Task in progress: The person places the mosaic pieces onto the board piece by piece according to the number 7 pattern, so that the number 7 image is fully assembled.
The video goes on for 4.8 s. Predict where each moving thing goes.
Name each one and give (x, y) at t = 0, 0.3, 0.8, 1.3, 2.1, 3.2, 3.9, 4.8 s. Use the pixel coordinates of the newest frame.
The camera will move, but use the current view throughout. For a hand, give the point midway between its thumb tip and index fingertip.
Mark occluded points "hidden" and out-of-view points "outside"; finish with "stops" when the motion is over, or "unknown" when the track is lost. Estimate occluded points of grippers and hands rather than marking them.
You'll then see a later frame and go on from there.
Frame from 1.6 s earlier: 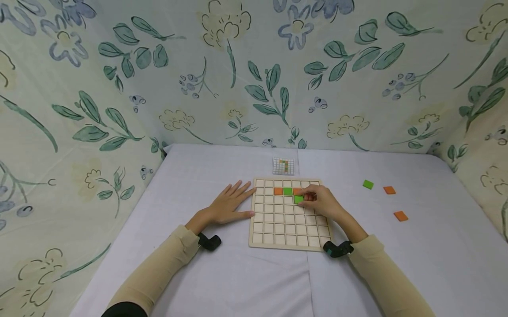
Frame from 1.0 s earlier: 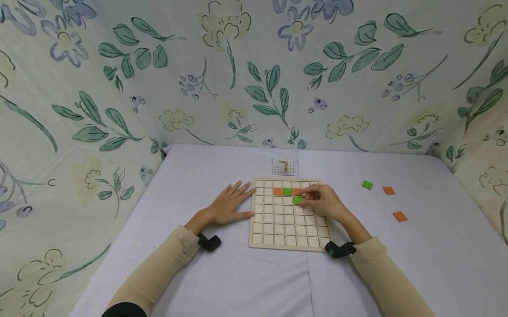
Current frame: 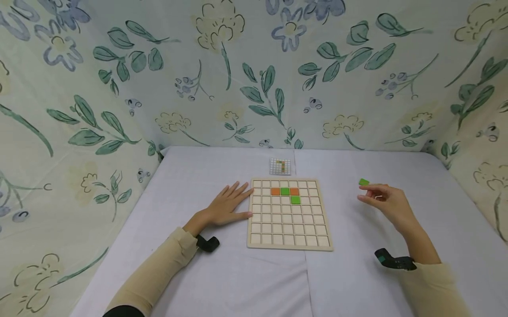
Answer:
orange square mosaic tile: (396, 214) (396, 214) (396, 214) (396, 214) (395, 214) (381, 203) (348, 194) (310, 200)
right hand: (365, 193) (387, 199) (402, 208) (405, 213) (404, 217) (389, 206) (354, 197) (316, 202)

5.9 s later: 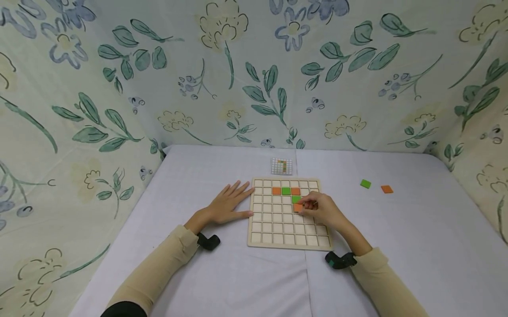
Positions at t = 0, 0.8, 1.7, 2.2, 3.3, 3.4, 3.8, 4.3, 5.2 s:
right hand: (303, 209) (304, 208) (347, 190) (370, 185) (374, 185) (374, 185) (374, 186) (374, 186) (366, 189)

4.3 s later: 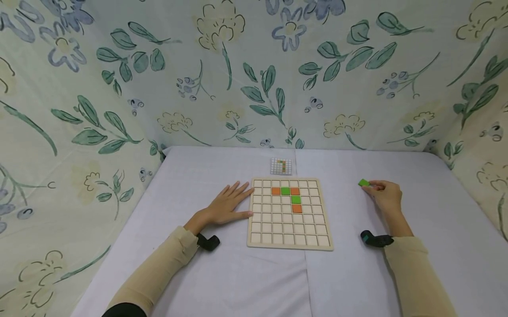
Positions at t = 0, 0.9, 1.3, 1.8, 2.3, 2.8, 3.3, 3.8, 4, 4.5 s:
green square mosaic tile: (364, 183) (356, 185) (349, 188) (335, 193) (322, 200) (311, 208) (303, 213) (298, 217) stops
right hand: (373, 185) (365, 188) (358, 191) (343, 196) (331, 203) (319, 210) (311, 216) (306, 219) stops

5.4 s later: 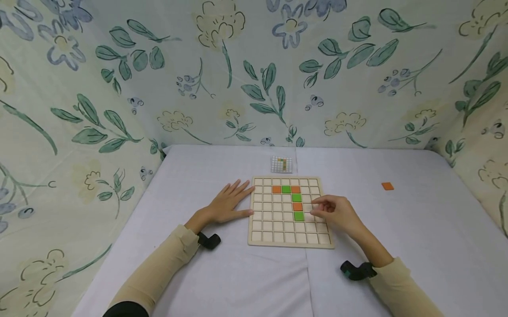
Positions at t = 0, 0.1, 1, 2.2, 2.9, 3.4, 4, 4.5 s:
right hand: (317, 210) (320, 208) (355, 197) (394, 187) (397, 189) (396, 189) (398, 188) (392, 186)

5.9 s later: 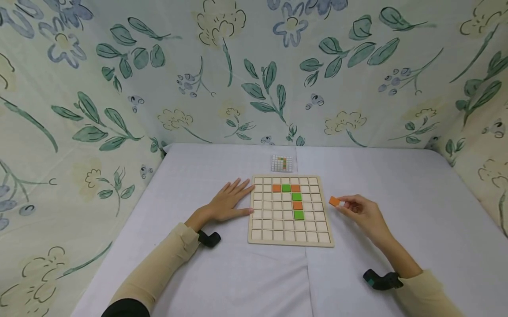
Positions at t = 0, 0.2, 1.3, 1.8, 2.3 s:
orange square mosaic tile: (334, 202) (328, 205) (306, 218) (302, 224) (300, 225)
right hand: (343, 205) (336, 208) (313, 222) (309, 226) (308, 227)

